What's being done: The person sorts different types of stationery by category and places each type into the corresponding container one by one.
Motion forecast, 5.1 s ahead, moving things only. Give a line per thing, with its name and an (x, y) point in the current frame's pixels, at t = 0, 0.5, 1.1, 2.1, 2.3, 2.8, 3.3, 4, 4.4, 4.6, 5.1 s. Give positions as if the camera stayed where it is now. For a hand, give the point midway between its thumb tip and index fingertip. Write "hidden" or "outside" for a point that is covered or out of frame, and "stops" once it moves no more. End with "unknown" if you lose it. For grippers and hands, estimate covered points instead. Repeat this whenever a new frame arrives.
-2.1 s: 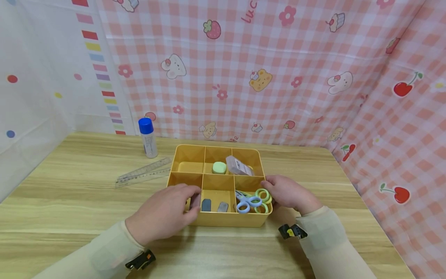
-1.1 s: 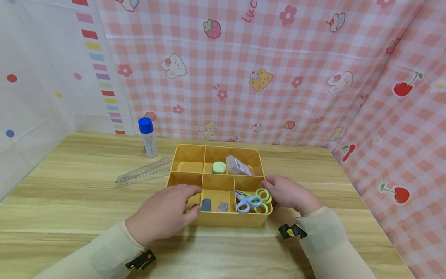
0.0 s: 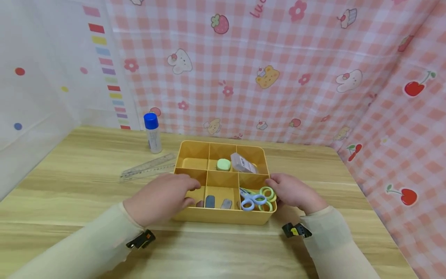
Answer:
clear plastic ruler: (148, 164) (148, 164) (148, 164) (148, 164) (148, 164) (148, 164) (148, 164) (148, 165) (147, 165) (147, 164) (140, 157)
left hand: (198, 193) (196, 203) (197, 203) (217, 201) (218, 202) (218, 194) (161, 157) (136, 173) (137, 172) (136, 172) (127, 163)

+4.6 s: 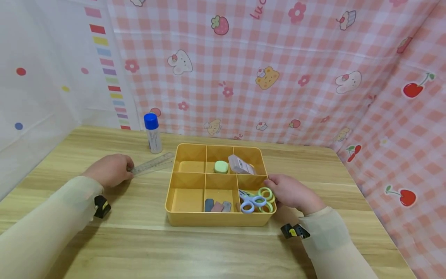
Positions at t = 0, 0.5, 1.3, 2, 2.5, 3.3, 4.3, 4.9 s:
clear plastic ruler: (147, 164) (140, 157) (168, 156) (167, 176) (176, 183) stops
left hand: (136, 171) (127, 163) (149, 158) (152, 173) (161, 177) (167, 170) (133, 174) (132, 174)

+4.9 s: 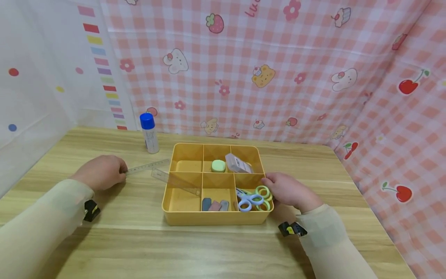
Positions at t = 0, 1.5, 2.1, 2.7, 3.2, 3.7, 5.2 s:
clear ruler with dark markings: (144, 167) hidden (170, 175) (175, 186) stops
glue bottle with blue cap: (149, 133) (149, 133) (149, 133) (149, 133) (149, 133) (149, 133) (147, 115)
left hand: (129, 174) (128, 159) (144, 168) (156, 178) (163, 184) (166, 170) (153, 107)

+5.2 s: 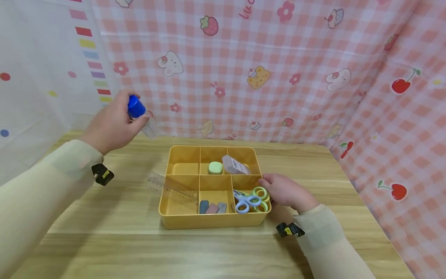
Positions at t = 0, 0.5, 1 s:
glue bottle with blue cap: (142, 118) (175, 142) hidden
left hand: (148, 110) (176, 132) unknown

